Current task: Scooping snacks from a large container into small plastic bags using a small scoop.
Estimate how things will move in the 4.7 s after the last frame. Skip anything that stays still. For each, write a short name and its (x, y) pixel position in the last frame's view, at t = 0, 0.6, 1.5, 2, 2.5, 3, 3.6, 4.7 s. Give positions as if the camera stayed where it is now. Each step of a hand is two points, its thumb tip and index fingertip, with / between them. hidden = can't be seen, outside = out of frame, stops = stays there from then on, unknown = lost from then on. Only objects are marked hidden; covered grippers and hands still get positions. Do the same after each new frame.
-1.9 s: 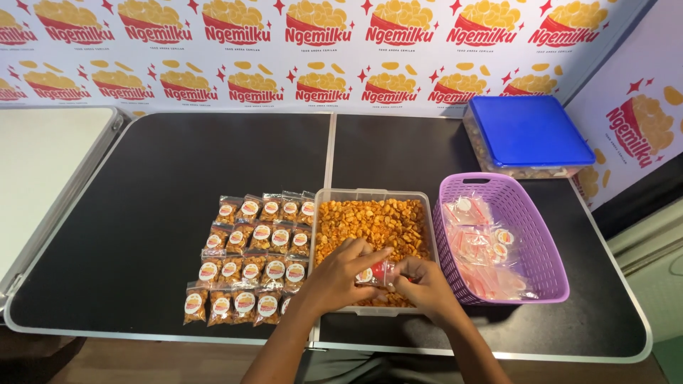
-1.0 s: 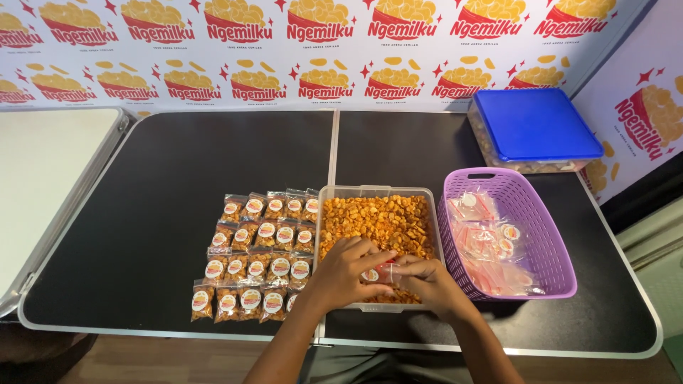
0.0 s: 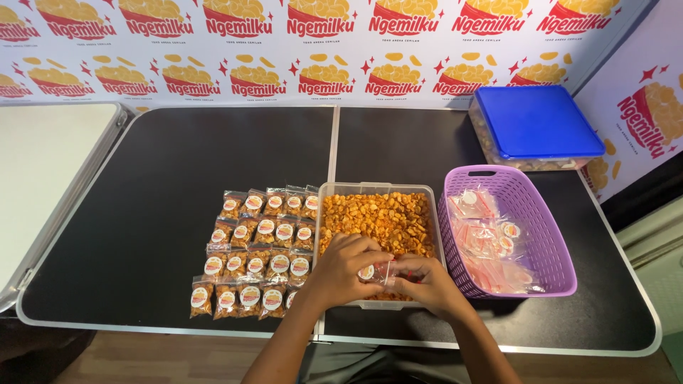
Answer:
small clear plastic bag with round label: (375, 272) (376, 270) (378, 269) (374, 269) (368, 250) (356, 244) (357, 249) (358, 251)
small red plastic scoop: (383, 269) (383, 269) (383, 269) (383, 269) (400, 270) (393, 271) (393, 267) (386, 278)
left hand: (387, 285)/(391, 260) (388, 282)/(390, 258) (385, 283)/(393, 251) (384, 278)/(392, 254) (382, 261)/(376, 229) (369, 252)/(363, 222) (373, 261)/(366, 229) (378, 265)/(369, 232)
right hand: (384, 282)/(383, 282) (386, 281)/(382, 274) (396, 279)/(377, 266) (386, 273)/(380, 280) (416, 283)/(431, 285) (426, 278)/(431, 283) (404, 261)/(400, 259) (397, 262)/(392, 263)

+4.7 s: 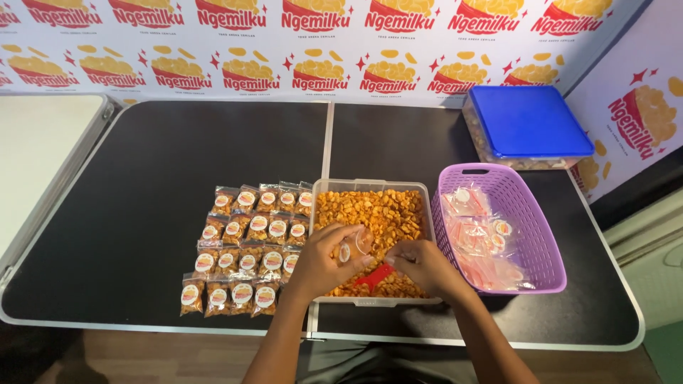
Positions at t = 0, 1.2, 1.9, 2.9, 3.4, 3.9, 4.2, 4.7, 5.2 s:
small red plastic scoop: (380, 274) (409, 239) (392, 244) (378, 250) (398, 251) (389, 259) (388, 260) (388, 260) (378, 268)
right hand: (391, 259)/(386, 259) (438, 227)/(437, 229) (407, 247)/(408, 245) (380, 274)/(385, 269) (413, 257)/(417, 253) (399, 259)/(400, 257) (399, 259)/(398, 257) (399, 259)/(398, 259) (389, 260)/(389, 259)

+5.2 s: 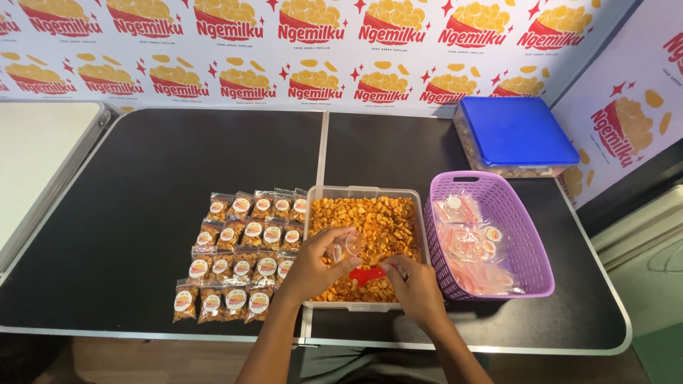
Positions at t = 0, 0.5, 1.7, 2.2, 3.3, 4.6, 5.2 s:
small red plastic scoop: (371, 274) (369, 281) (364, 287) (376, 275) (378, 253) (411, 251) (398, 252)
right hand: (382, 266)/(382, 265) (383, 265)/(379, 269) (386, 268)/(380, 270) (402, 260)/(396, 261) (397, 264)/(403, 259) (420, 250)/(420, 248) (407, 247)/(405, 245)

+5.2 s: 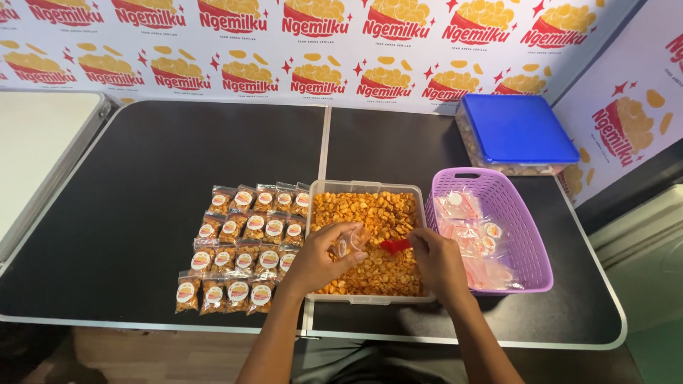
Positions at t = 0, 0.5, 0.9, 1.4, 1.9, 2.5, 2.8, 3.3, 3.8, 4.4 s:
small clear plastic bag with round label: (349, 244) (347, 244) (348, 244) (352, 246) (353, 247) (352, 246) (351, 246) (352, 246) (351, 246) (323, 227)
small red plastic scoop: (399, 245) (395, 248) (383, 258) (397, 250) (406, 235) (392, 238) (388, 239) (385, 241) (406, 236) (412, 251)
left hand: (364, 256)/(360, 224) (363, 256)/(358, 224) (364, 256)/(359, 224) (366, 260)/(361, 227) (368, 262)/(363, 227) (366, 256)/(363, 228) (365, 256)/(364, 228) (364, 256)/(364, 230) (365, 256)/(364, 230) (314, 226)/(335, 205)
right hand: (409, 240)/(407, 238) (408, 242)/(405, 243) (394, 247)/(393, 247) (415, 238)/(412, 239) (434, 228)/(431, 229) (413, 241)/(414, 237) (407, 244)/(411, 240) (403, 248)/(405, 245) (430, 246)/(431, 240) (428, 255)/(427, 248)

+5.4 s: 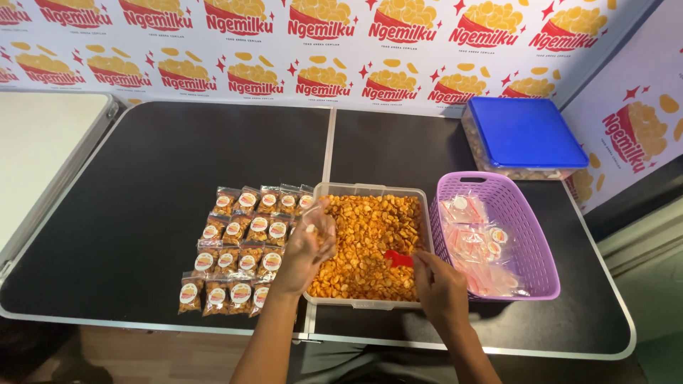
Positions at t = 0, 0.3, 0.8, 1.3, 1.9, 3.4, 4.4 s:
small clear plastic bag with round label: (316, 229) (325, 233) (335, 238) (338, 237) (327, 236) (334, 243) (343, 243)
small red plastic scoop: (401, 259) (395, 262) (391, 252) (374, 227) (367, 233) (392, 231) (390, 232)
left hand: (311, 234)/(329, 198) (332, 241)/(342, 221) (357, 247)/(346, 225) (346, 236)/(350, 225) (340, 239)/(341, 219) (353, 251)/(350, 226) (362, 262)/(351, 231)
right hand: (416, 262)/(415, 256) (409, 263)/(408, 255) (401, 250)/(402, 245) (385, 222)/(383, 226) (383, 226)/(384, 228) (417, 227)/(417, 228) (419, 233)/(418, 233)

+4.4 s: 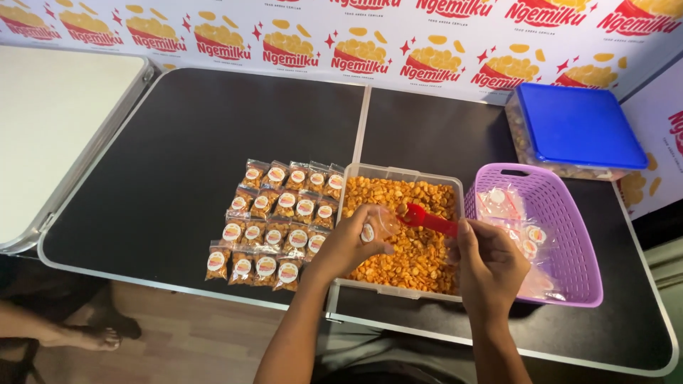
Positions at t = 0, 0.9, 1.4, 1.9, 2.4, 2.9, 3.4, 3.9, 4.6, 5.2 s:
small red plastic scoop: (430, 221) (434, 228) (431, 233) (431, 233) (431, 235) (430, 234) (433, 236) (433, 234) (436, 226) (415, 235)
left hand: (396, 249)/(385, 216) (385, 227)/(389, 216) (396, 239)/(384, 214) (394, 236)/(390, 225) (387, 227)/(389, 202) (395, 235)/(390, 215) (397, 236)/(397, 217) (392, 235)/(396, 213) (399, 241)/(389, 214) (397, 246)/(393, 218)
right hand: (463, 225)/(460, 224) (460, 236)/(455, 235) (455, 236)/(452, 236) (453, 236)/(451, 235) (453, 238)/(451, 237) (453, 237)/(450, 236) (455, 239)/(454, 237) (458, 237)/(454, 237) (464, 238)/(471, 230) (432, 254)/(437, 246)

